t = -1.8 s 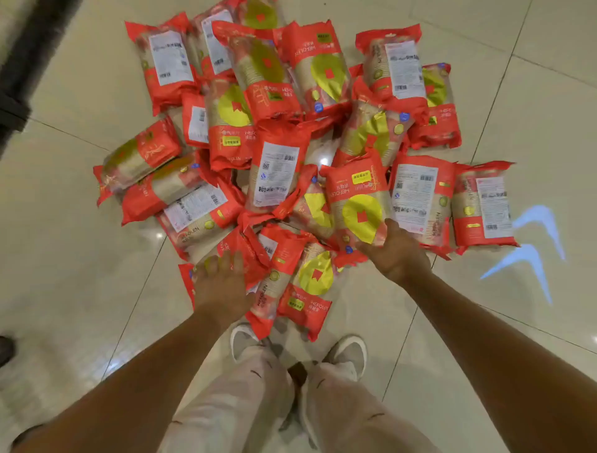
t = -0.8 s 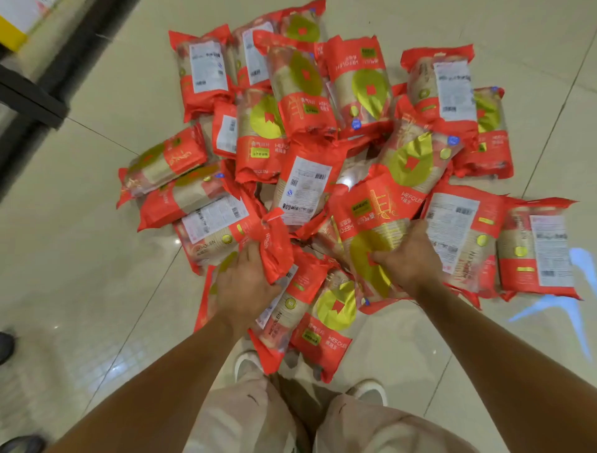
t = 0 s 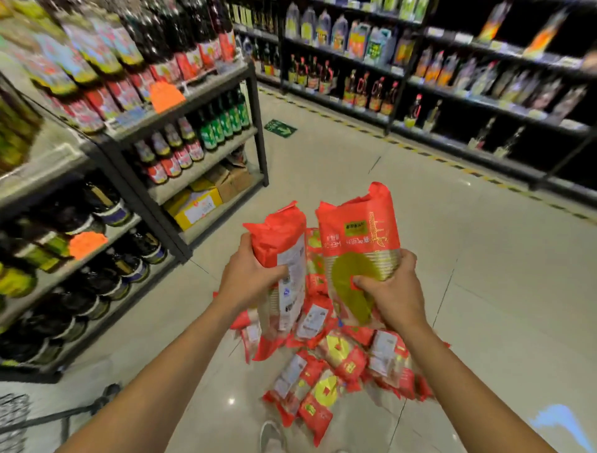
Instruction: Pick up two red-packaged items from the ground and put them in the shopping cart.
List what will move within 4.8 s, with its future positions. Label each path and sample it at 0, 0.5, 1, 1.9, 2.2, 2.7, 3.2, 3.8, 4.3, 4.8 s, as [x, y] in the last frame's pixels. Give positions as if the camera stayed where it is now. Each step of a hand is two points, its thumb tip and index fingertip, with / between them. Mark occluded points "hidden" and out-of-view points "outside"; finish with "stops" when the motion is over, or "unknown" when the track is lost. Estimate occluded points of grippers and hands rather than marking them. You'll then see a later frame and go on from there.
red pack of paper cups: [280, 276] [209, 278] outside hidden hidden hidden outside outside outside outside
red pack of paper cups: [360, 260] [312, 240] [209, 305] hidden hidden outside outside outside outside outside
left hand: [288, 273]/[265, 242] [219, 257]/[173, 221] [45, 442]/outside unknown
right hand: [353, 280]/[389, 256] [303, 267]/[345, 227] [210, 350]/[248, 281] unknown

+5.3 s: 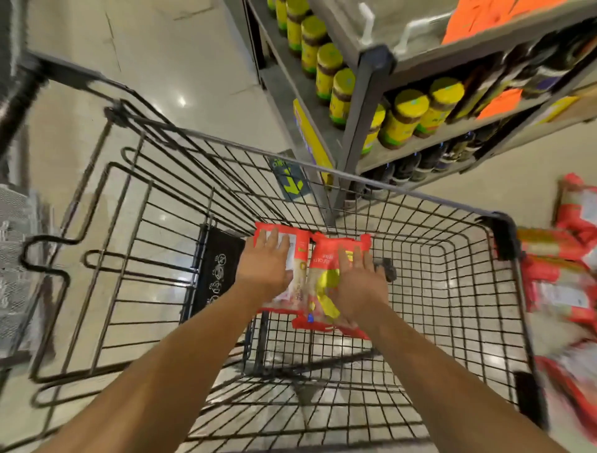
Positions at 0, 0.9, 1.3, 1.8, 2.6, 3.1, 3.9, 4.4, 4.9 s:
red pack of paper cups: hidden [593, 371] [593, 371] [593, 371] [593, 371] [593, 371] [589, 372] [571, 367] outside
red pack of paper cups: hidden outside outside outside outside outside outside [588, 405] outside
left hand: [293, 268]/[284, 231] outside unknown

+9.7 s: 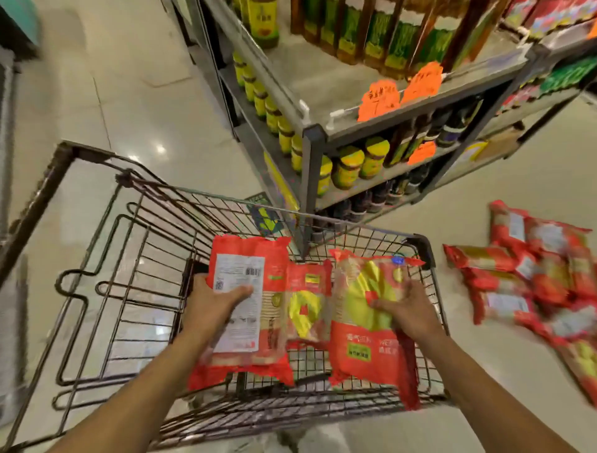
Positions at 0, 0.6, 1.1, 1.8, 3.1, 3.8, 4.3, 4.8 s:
red pack of paper cups: [245, 306] [258, 290] [261, 287] [261, 287] hidden hidden hidden hidden
red pack of paper cups: [371, 319] [358, 305] [365, 297] [365, 297] hidden hidden hidden hidden
left hand: [251, 291]/[222, 282] [259, 279]/[236, 278] [262, 272]/[246, 263] [376, 84]/outside unknown
right hand: [369, 306]/[394, 289] [357, 297]/[375, 287] [343, 285]/[351, 268] [385, 116]/[418, 42] unknown

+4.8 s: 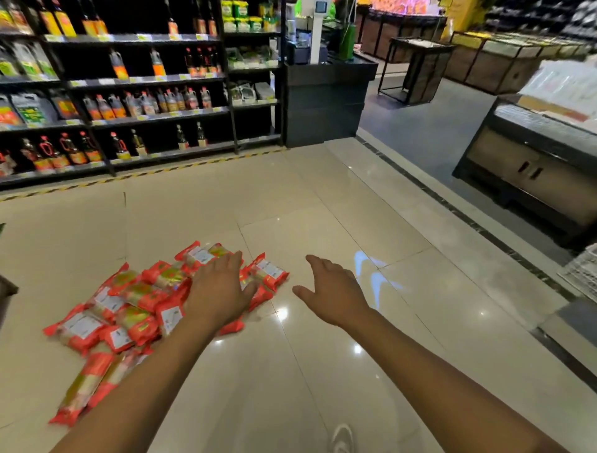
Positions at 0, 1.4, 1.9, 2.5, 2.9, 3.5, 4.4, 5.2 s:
red pack of paper cups: [250, 285] [250, 285] [239, 288] [242, 284] [224, 234] [181, 115] [131, 178] outside
red pack of paper cups: [268, 272] [268, 272] [267, 270] [269, 274] [252, 228] [218, 121] [127, 177] outside
left hand: [257, 281]/[238, 256] [240, 258]/[229, 256] [241, 284]/[234, 290] [243, 279]/[232, 285] [223, 233]/[212, 233] [180, 120]/[153, 122] [118, 199]/[84, 221] outside
right hand: [295, 284]/[309, 254] [262, 238]/[265, 233] [262, 266]/[267, 260] [262, 270]/[269, 263] [248, 222]/[254, 215] [215, 117]/[221, 108] [126, 181]/[105, 169] outside

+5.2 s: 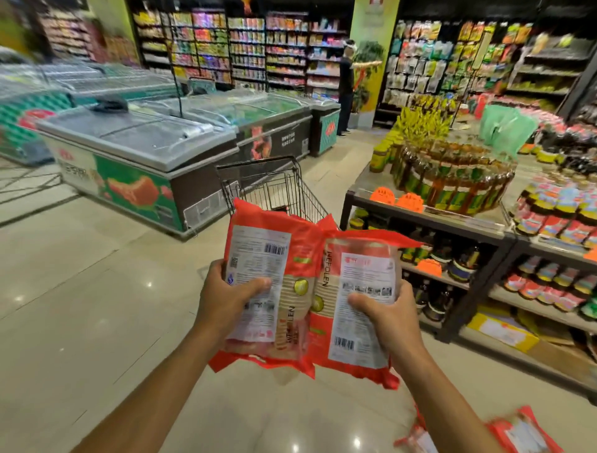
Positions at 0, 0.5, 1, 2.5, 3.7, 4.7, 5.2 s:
red pack of paper cups: [271, 290] [236, 208] [224, 176] [299, 227] [298, 195] hidden hidden
red pack of paper cups: [359, 304] [296, 214] [267, 183] [316, 252] [311, 207] stops
left hand: [271, 281]/[244, 265] [235, 206]/[218, 197] [227, 180]/[214, 173] [301, 232]/[299, 227] [320, 184]/[329, 177] [336, 159]/[356, 147] [283, 190]/[309, 193]
right hand: [349, 299]/[378, 282] [290, 214]/[311, 205] [269, 190]/[285, 185] [315, 248]/[324, 252] [326, 181]/[339, 181] [337, 164]/[360, 164] [268, 183]/[283, 204]

